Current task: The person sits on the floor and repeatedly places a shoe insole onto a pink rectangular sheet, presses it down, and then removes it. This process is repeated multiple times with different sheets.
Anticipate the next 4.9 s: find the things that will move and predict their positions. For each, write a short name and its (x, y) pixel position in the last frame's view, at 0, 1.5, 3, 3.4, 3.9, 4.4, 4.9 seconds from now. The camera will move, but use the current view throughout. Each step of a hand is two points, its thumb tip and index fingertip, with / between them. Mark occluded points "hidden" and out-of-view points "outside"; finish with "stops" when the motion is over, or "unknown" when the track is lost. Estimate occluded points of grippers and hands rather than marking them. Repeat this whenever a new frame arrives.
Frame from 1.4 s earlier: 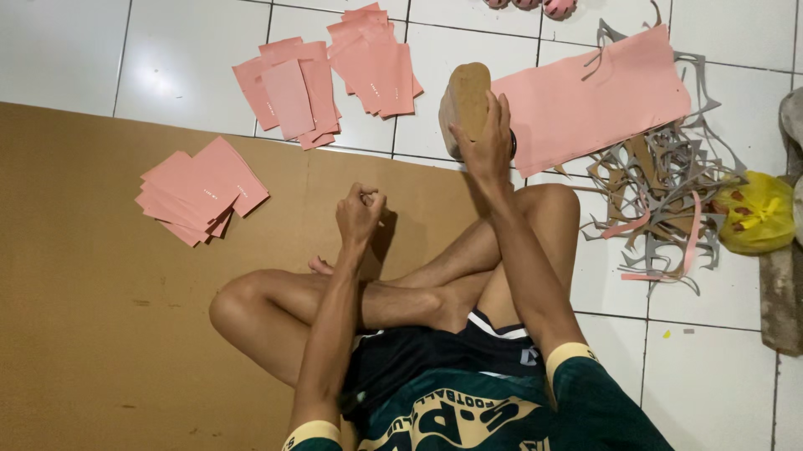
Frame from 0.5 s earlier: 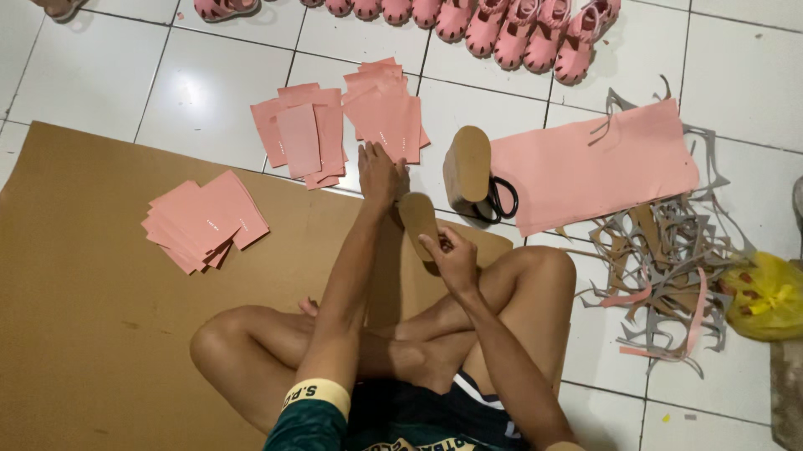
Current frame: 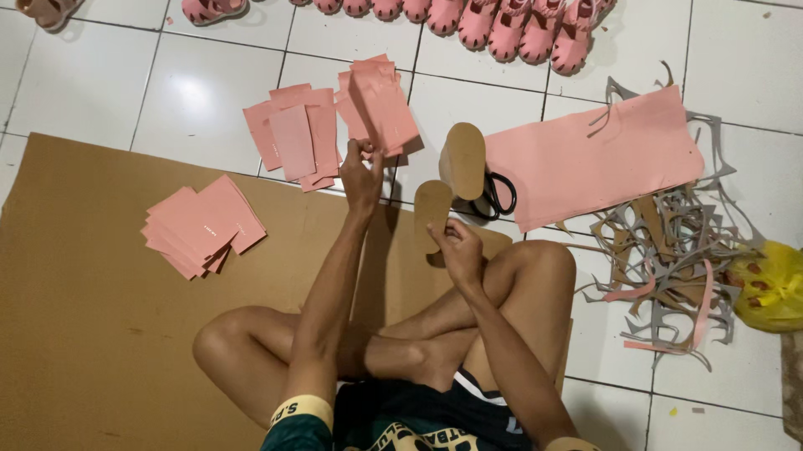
brown and grey insole: (432, 215) (401, 264) (375, 233) (386, 242) (445, 223) (434, 223) (396, 231)
pink rectangular sheet: (368, 110) (389, 227) (389, 227) (389, 227) (386, 229) (373, 230) (374, 229)
left hand: (378, 146)/(369, 143) (392, 262)/(397, 248) (366, 244)/(369, 236) (376, 250)/(376, 236) (368, 252)/(353, 234) (355, 242)/(348, 221) (348, 281)/(352, 247)
right hand: (431, 226)/(434, 223) (439, 225)/(432, 224) (372, 275)/(386, 223) (380, 266)/(401, 218) (460, 221)/(466, 211) (451, 220)/(456, 211) (407, 226)/(416, 211)

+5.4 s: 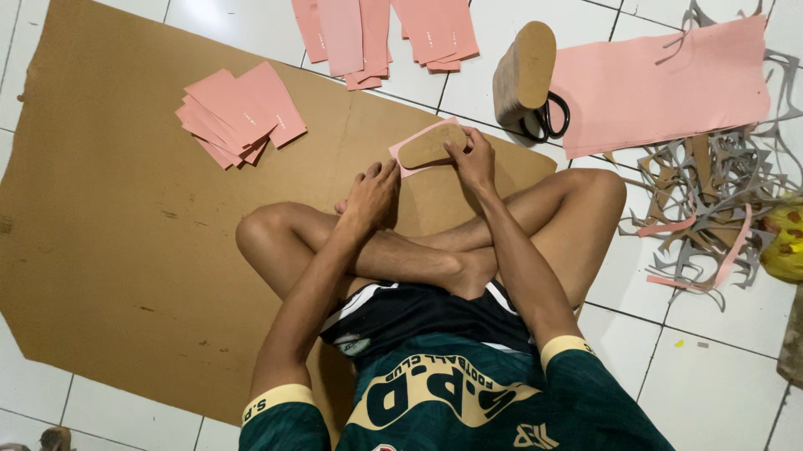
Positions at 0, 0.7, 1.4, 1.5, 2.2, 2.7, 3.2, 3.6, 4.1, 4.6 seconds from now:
pink rectangular sheet: (424, 147) (424, 147) (424, 147) (424, 147) (424, 147) (424, 147) (424, 147) (424, 147) (430, 146) (446, 102)
left hand: (391, 193)/(395, 164) (390, 197)/(396, 163) (391, 192)/(394, 163) (392, 191)/(395, 162) (392, 190)/(395, 161) (393, 193)/(399, 163) (394, 191)/(401, 161) (401, 190)/(403, 161) (420, 167)/(414, 161) (398, 153)/(419, 145)
right hand: (444, 138)/(453, 123) (443, 140)/(454, 123) (446, 141)/(456, 124) (446, 140)/(454, 123) (445, 138)/(454, 123) (447, 142)/(457, 126) (453, 137)/(470, 129) (452, 137)/(479, 121) (496, 127)/(488, 133) (470, 102)/(467, 92)

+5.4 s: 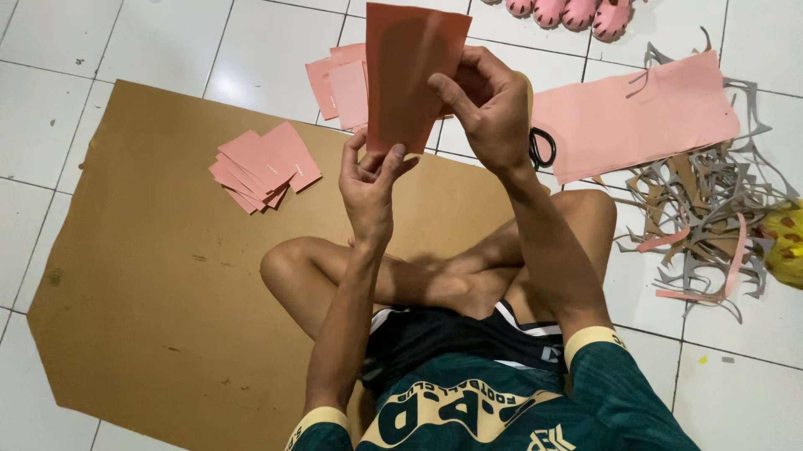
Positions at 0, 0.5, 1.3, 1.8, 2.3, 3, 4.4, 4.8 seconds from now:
pink rectangular sheet: (410, 78) (406, 121) (425, 109) (424, 117) (430, 116) (434, 152) (427, 193) (425, 180)
left hand: (395, 149)/(382, 131) (399, 162)/(400, 155) (417, 175)/(416, 162) (418, 177)/(415, 166) (429, 178)/(420, 161) (403, 174)/(407, 168) (428, 207)/(433, 183) (409, 207)/(400, 175)
right hand: (434, 78)/(433, 59) (426, 108)/(443, 95) (451, 67)/(465, 68) (446, 70)/(454, 67) (452, 74)/(460, 74) (449, 115)/(462, 109) (491, 158)/(475, 153) (410, 210)/(421, 175)

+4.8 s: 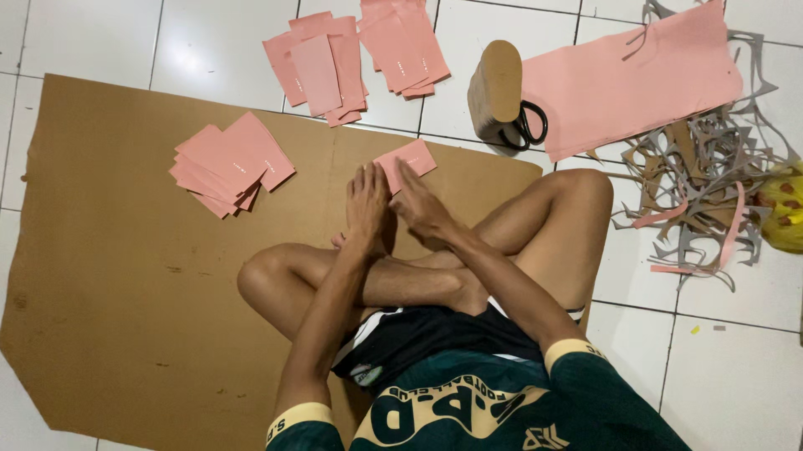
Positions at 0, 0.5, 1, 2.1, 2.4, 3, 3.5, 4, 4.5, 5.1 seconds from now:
pink rectangular sheet: (405, 165) (395, 176) (411, 176) (402, 133) (396, 142) (389, 99) (409, 64) (272, 162) stops
brown and grey insole: (503, 80) (503, 80) (503, 80) (503, 80) (503, 80) (503, 80) (503, 80) (503, 80) (502, 76) (531, 76)
left hand: (390, 194)/(378, 162) (396, 201)/(378, 169) (392, 184)/(389, 166) (382, 173)/(387, 168) (378, 167)/(380, 159) (384, 169)/(387, 159) (396, 204)/(389, 180) (394, 224)/(393, 211) (395, 176)/(392, 171) (409, 89)/(397, 81)
right hand: (391, 203)/(399, 161) (392, 196)/(404, 153) (438, 174)/(450, 142) (430, 169)/(426, 158) (426, 173)/(422, 164) (414, 146)/(406, 137) (427, 110)/(423, 109) (374, 184)/(377, 173) (489, 93)/(527, 57) (504, 112)/(552, 69)

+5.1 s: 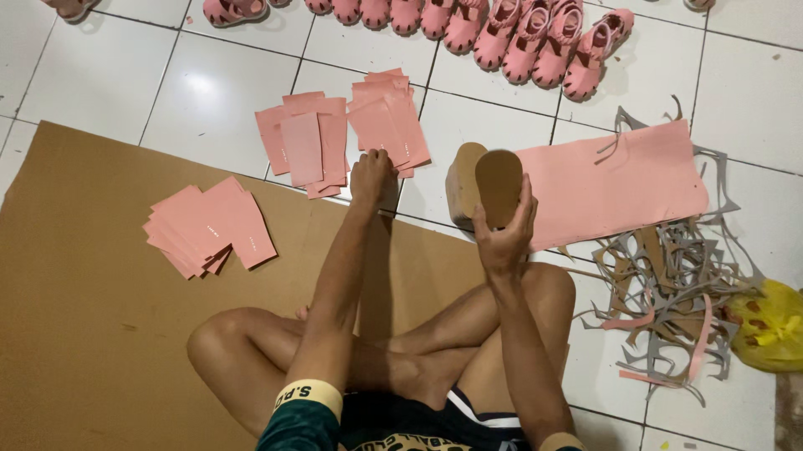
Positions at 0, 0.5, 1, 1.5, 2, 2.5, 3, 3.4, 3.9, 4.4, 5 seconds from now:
brown and grey insole: (499, 188) (457, 234) (419, 234) (433, 233) (431, 242) (428, 245) (423, 240) (390, 260) (384, 269) (387, 269) (407, 265)
pink rectangular sheet: (302, 149) (302, 149) (288, 143) (349, 182) (379, 222) (384, 229) stops
left hand: (396, 165)/(385, 157) (349, 154)/(322, 142) (285, 151)/(281, 143) (332, 210)/(335, 196) (385, 274)/(369, 246) (361, 244)/(354, 238) (363, 256)/(355, 239) (366, 259)/(373, 247) (375, 273)/(369, 253) (379, 274)/(373, 251) (348, 256)/(366, 244)
right hand: (479, 206)/(525, 174) (439, 248)/(479, 216) (427, 240)/(431, 235) (443, 229)/(444, 223) (434, 240)/(446, 223) (437, 237)/(442, 227) (432, 236)/(442, 223) (417, 267)/(411, 262) (403, 266)/(405, 262) (422, 255)/(409, 270) (434, 248)/(430, 238)

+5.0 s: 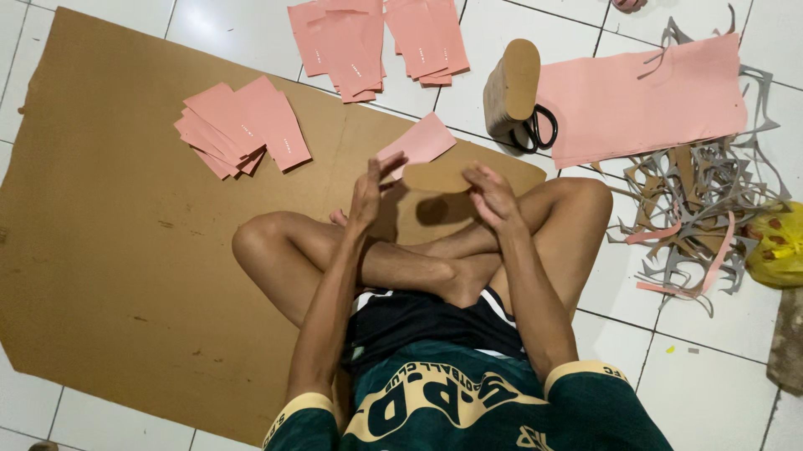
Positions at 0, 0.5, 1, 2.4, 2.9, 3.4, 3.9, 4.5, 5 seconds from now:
brown and grey insole: (439, 177) (469, 149) (443, 154) (418, 156) (419, 156) (418, 157) (419, 158) (417, 156) hidden
pink rectangular sheet: (418, 144) (420, 157) (411, 158) (416, 158) (416, 158) (416, 158) (416, 158) (417, 159) (435, 80)
left hand: (382, 165)/(397, 157) (389, 165)/(385, 155) (378, 189)/(381, 166) (379, 197)/(385, 168) (379, 196)/(384, 170) (383, 200)/(389, 172) (380, 201)/(388, 172) (396, 179)/(393, 166) (410, 159)/(412, 143)
right hand: (465, 164)/(461, 156) (492, 149)/(493, 140) (462, 148)/(467, 140) (436, 149)/(442, 138) (437, 152)/(443, 142) (438, 154)/(446, 142) (443, 154)/(455, 147) (440, 140)/(447, 136) (453, 74)/(452, 71)

